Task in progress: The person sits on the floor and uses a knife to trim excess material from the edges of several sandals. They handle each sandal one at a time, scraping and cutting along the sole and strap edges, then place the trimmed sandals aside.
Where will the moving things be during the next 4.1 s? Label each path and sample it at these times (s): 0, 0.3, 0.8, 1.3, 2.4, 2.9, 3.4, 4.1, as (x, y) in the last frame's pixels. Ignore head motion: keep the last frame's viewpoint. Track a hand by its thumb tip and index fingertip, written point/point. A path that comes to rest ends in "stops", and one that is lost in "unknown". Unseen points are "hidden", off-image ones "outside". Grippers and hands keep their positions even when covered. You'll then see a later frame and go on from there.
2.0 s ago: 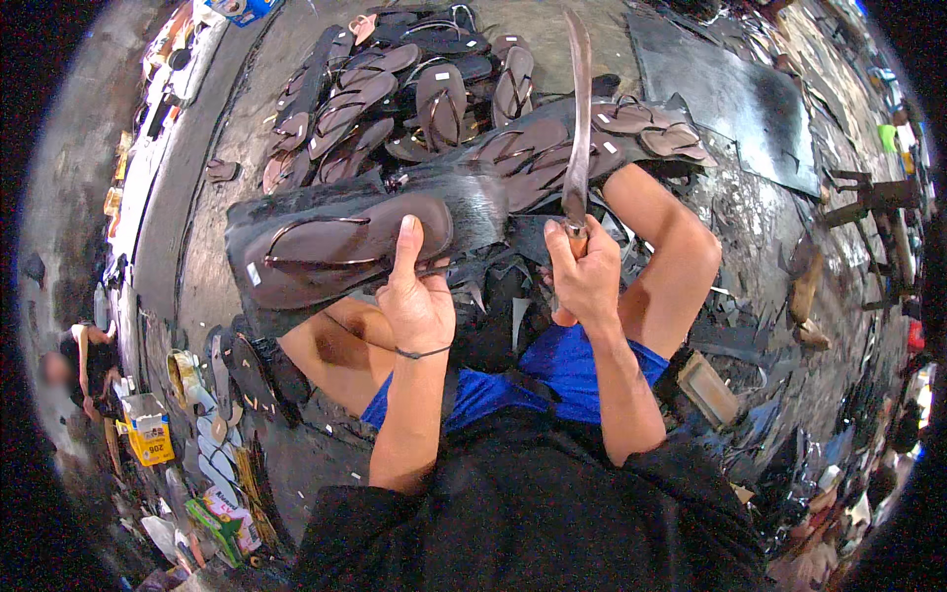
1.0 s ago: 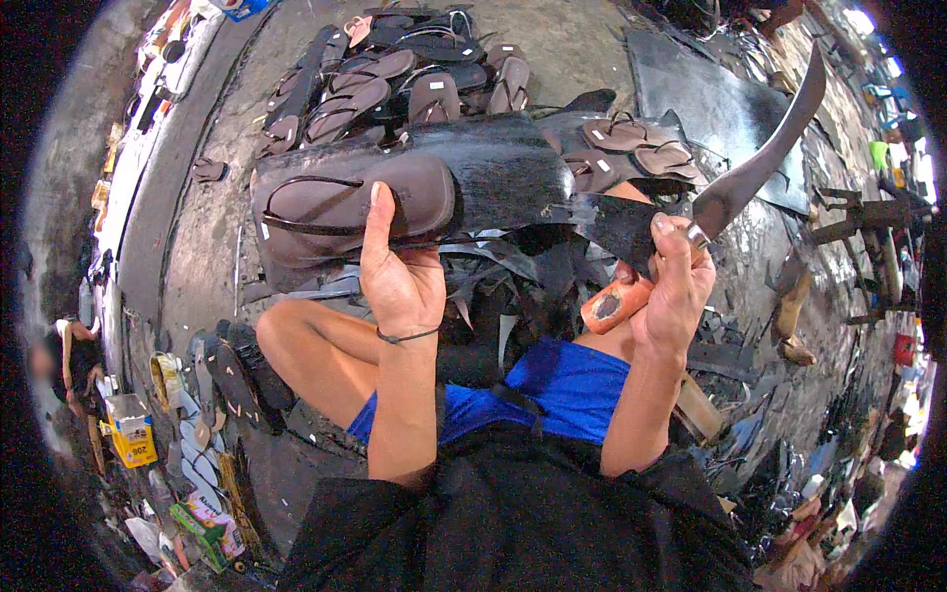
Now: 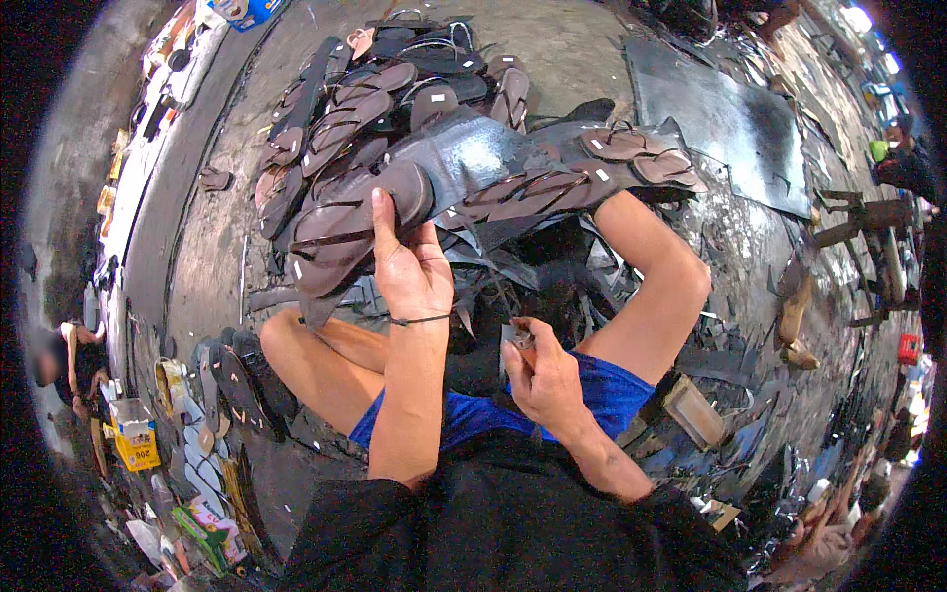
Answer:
long knife with orange handle: (515, 334) (490, 246) (473, 165) (491, 304) (406, 356) (388, 327) (377, 189) (424, 389)
brown flip-flop sandal: (355, 225) (380, 237) (400, 297) (370, 253) (363, 310) (361, 319) (378, 345) (364, 402)
left hand: (371, 195)/(381, 184) (405, 216)/(414, 204) (427, 309)/(424, 273) (392, 277)/(407, 265) (367, 352)/(389, 332) (363, 344)/(393, 345) (399, 383)/(420, 382) (289, 337)/(314, 309)
right hand: (505, 347)/(523, 318) (508, 322)/(530, 312) (476, 244)/(487, 245) (485, 320)/(492, 289) (466, 399)/(471, 377) (444, 374)/(441, 337) (392, 226)/(397, 240) (493, 430)/(488, 403)

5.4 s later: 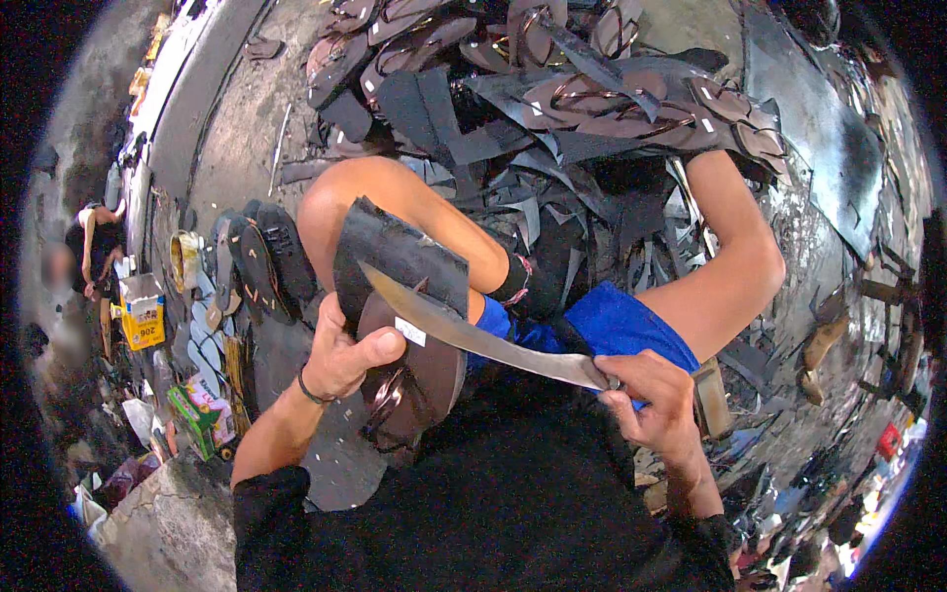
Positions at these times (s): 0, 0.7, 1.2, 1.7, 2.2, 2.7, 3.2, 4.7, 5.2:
long knife with orange handle: (503, 351) (410, 327) (539, 174) (510, 294) (473, 297) (408, 225) (458, 153) (395, 299) (447, 169)
brown flip-flop sandal: (410, 363) (455, 405) (437, 242) (435, 270) (410, 292) (412, 294) (452, 304) (424, 386) (387, 213)
left hand: (390, 337)/(394, 278) (475, 407)/(491, 318) (418, 241)/(451, 213) (430, 254)/(446, 236) (406, 287)/(425, 273) (415, 304)/(434, 290) (455, 341)/(459, 304) (440, 339)/(443, 290) (381, 200)/(434, 182)
right hand: (596, 397)/(598, 365) (543, 363)/(531, 302) (562, 297)/(585, 234) (583, 382)/(593, 354) (549, 386)/(543, 334) (466, 281)/(467, 243) (444, 199)/(453, 214) (522, 329)/(503, 270) (535, 290)/(539, 222)

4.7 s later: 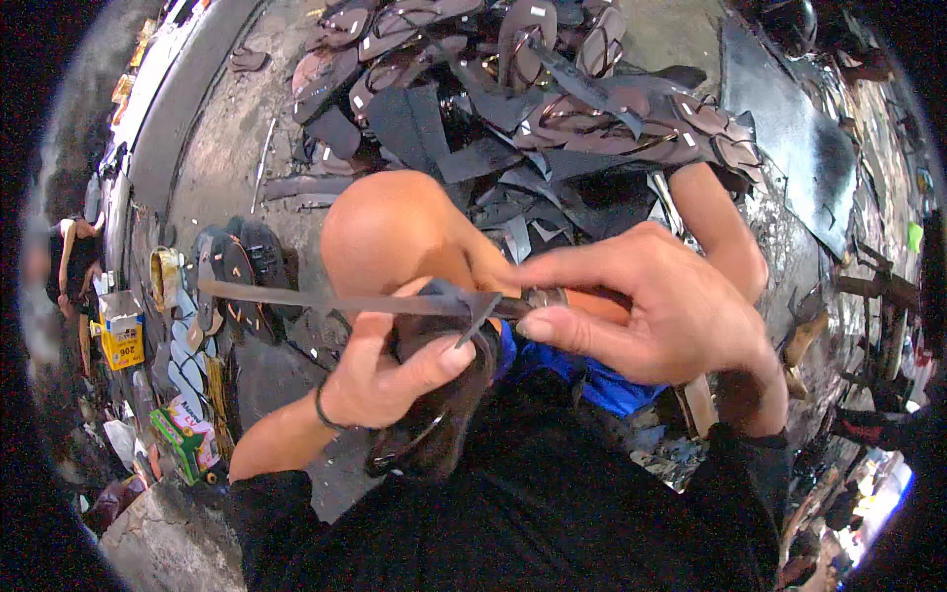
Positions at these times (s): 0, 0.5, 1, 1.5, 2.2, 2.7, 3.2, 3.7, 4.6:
long knife with orange handle: (414, 305) (462, 178) (484, 274) (478, 211) (704, 263) (668, 187) (633, 184) (627, 153) (568, 104)
brown flip-flop sandal: (441, 392) (399, 220) (427, 259) (419, 223) hidden hidden hidden hidden hidden
brown flip-flop sandal: (639, 145) (639, 145) (639, 145) (639, 145) (643, 132) (554, 112) (582, 108) (582, 122) (567, 176)
brown flip-flop sandal: (580, 118) (580, 118) (580, 118) (580, 118) (589, 90) (524, 70) (534, 74) (528, 85) (516, 110)
rubber sheet with two brown sandals: (719, 136) (719, 136) (719, 136) (719, 136) (731, 141) (688, 135) (694, 140) (690, 144) (692, 132)
left hand: (460, 344)/(455, 297) (396, 207)/(446, 190) (442, 276)/(451, 240) (483, 269)/(475, 237) (622, 126)/(619, 125) (540, 129)/(530, 101) (585, 99)/(581, 97) (570, 121)/(575, 121) (531, 192)/(534, 181)
right hand: (542, 332)/(519, 276) (543, 297)/(548, 231) (559, 354)/(571, 318) (502, 302)/(521, 274) (661, 281)/(666, 275) (647, 250)/(646, 235) (613, 232)/(622, 231) (618, 188)/(629, 198) (561, 114)/(556, 114)

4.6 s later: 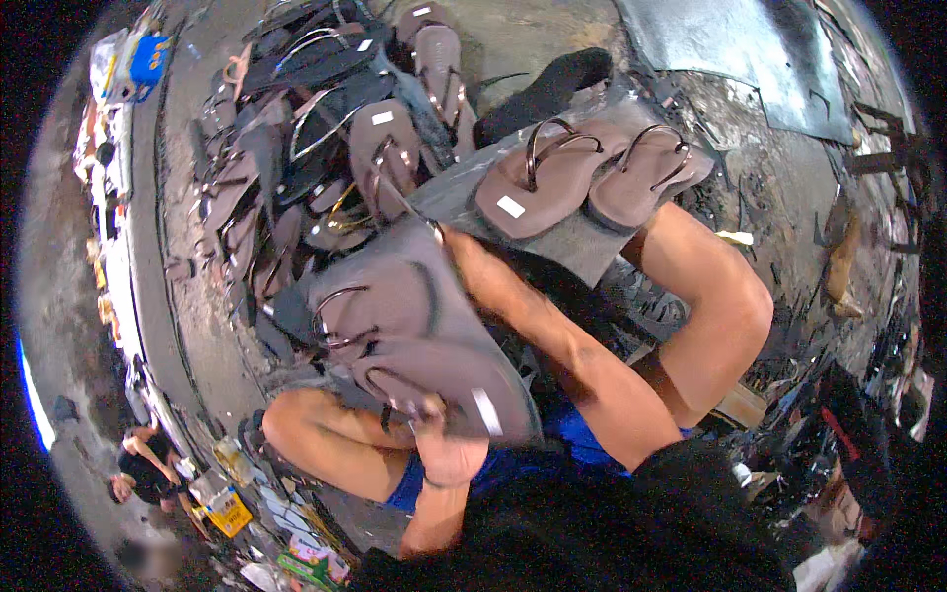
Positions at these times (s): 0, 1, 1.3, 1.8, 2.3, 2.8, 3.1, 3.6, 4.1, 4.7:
long knife with orange handle: (429, 225) (508, 446) (494, 443) (412, 393) (387, 393) (326, 393) (283, 311) (398, 424) (513, 412) (473, 479)
brown flip-flop sandal: (441, 385) (378, 525) (393, 531) (400, 516) (397, 507) (393, 505) (401, 525) (429, 516) (333, 523) (378, 521)
brown flip-flop sandal: (370, 303) (371, 386) (396, 395) (408, 389) (403, 381) (396, 378) (428, 365) stops
rubber sheet with two brown sandals: (589, 178) (566, 172) stops
left hand: (425, 402)/(435, 356) (366, 457)/(377, 433) (393, 470)/(401, 449) (413, 468)/(409, 446) (409, 474)/(394, 440) (405, 480)/(394, 442) (425, 518)/(417, 468) (423, 468)/(429, 442) (318, 433)/(320, 399) (377, 466)/(381, 434)
right hand: (424, 254)/(426, 242) (546, 504)/(555, 479) (522, 481)/(533, 460) (465, 422)/(445, 402) (409, 394)/(410, 364) (378, 394)/(361, 364) (309, 368)/(324, 358) (414, 482)/(413, 455) (561, 483)/(557, 447) (543, 512)/(540, 493)

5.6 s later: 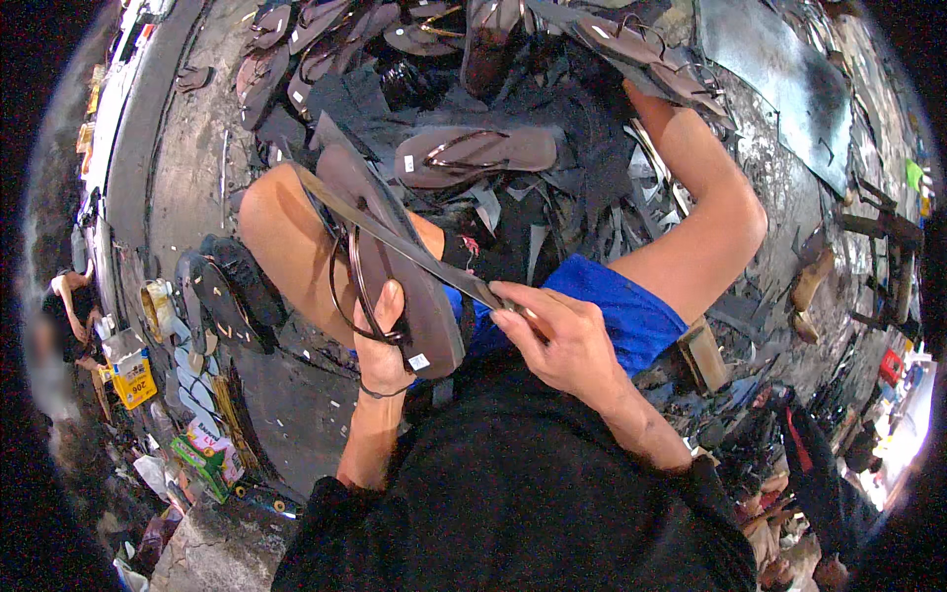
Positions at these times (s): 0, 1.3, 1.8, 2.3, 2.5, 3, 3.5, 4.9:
long knife with orange handle: (436, 269) (443, 318) (387, 233) (425, 212) (438, 262) (467, 316) (380, 251) (391, 294)
brown flip-flop sandal: (385, 266) (403, 392) (391, 287) (344, 213) (378, 246) (363, 242) (359, 263) (393, 361)
left hand: (388, 283)/(409, 262) (400, 331)/(411, 301) (446, 369)/(400, 296) (353, 207)/(392, 173) (394, 263)/(419, 237) (361, 267)/(398, 257) (356, 286)/(393, 277) (304, 278)/(331, 249)
right hand: (498, 318)/(500, 288) (559, 363)/(563, 325) (512, 320)/(495, 221) (520, 307)/(551, 244) (529, 343)/(534, 296) (579, 386)/(557, 357) (455, 310)/(450, 264) (489, 349)/(484, 313)

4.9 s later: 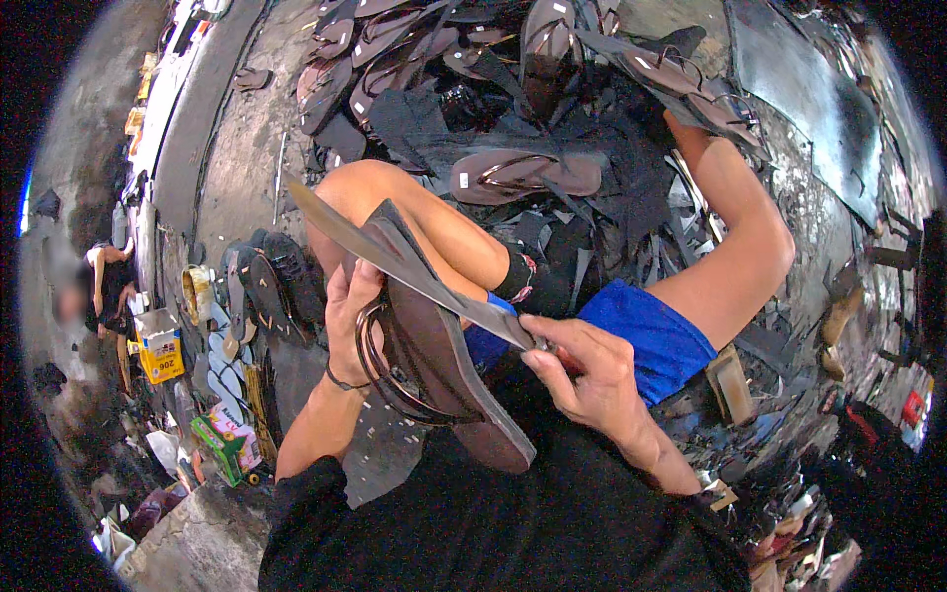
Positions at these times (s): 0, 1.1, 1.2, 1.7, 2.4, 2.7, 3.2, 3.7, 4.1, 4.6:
long knife with orange handle: (441, 293) (470, 359) (450, 356) (749, 185) (637, 119) (550, 118) (482, 324) (460, 308) (419, 300) (398, 202)
brown flip-flop sandal: (436, 355) (451, 400) (457, 397) hidden hidden hidden hidden hidden hidden hidden
brown flip-flop sandal: (525, 176) (525, 176) (525, 176) (525, 176) (542, 253) (498, 266) (400, 348) (433, 373) (441, 366) (388, 243)
left hand: (362, 268)/(389, 246) (475, 407)/(460, 369) (481, 415)/(464, 380) (422, 109)/(417, 96) (535, 276)/(509, 230) (490, 189)/(480, 172) (359, 270)/(372, 249) (444, 342)/(446, 277) (464, 344)/(451, 266) (395, 251)/(454, 206)
right hand: (528, 353)/(527, 318) (599, 397)/(591, 354) (575, 395)/(566, 347) (747, 227)/(707, 208) (590, 203)/(599, 191) (558, 225)/(572, 196) (559, 375)/(562, 346) (577, 358)/(572, 314) (522, 340)/(518, 282) (502, 278)/(553, 189)

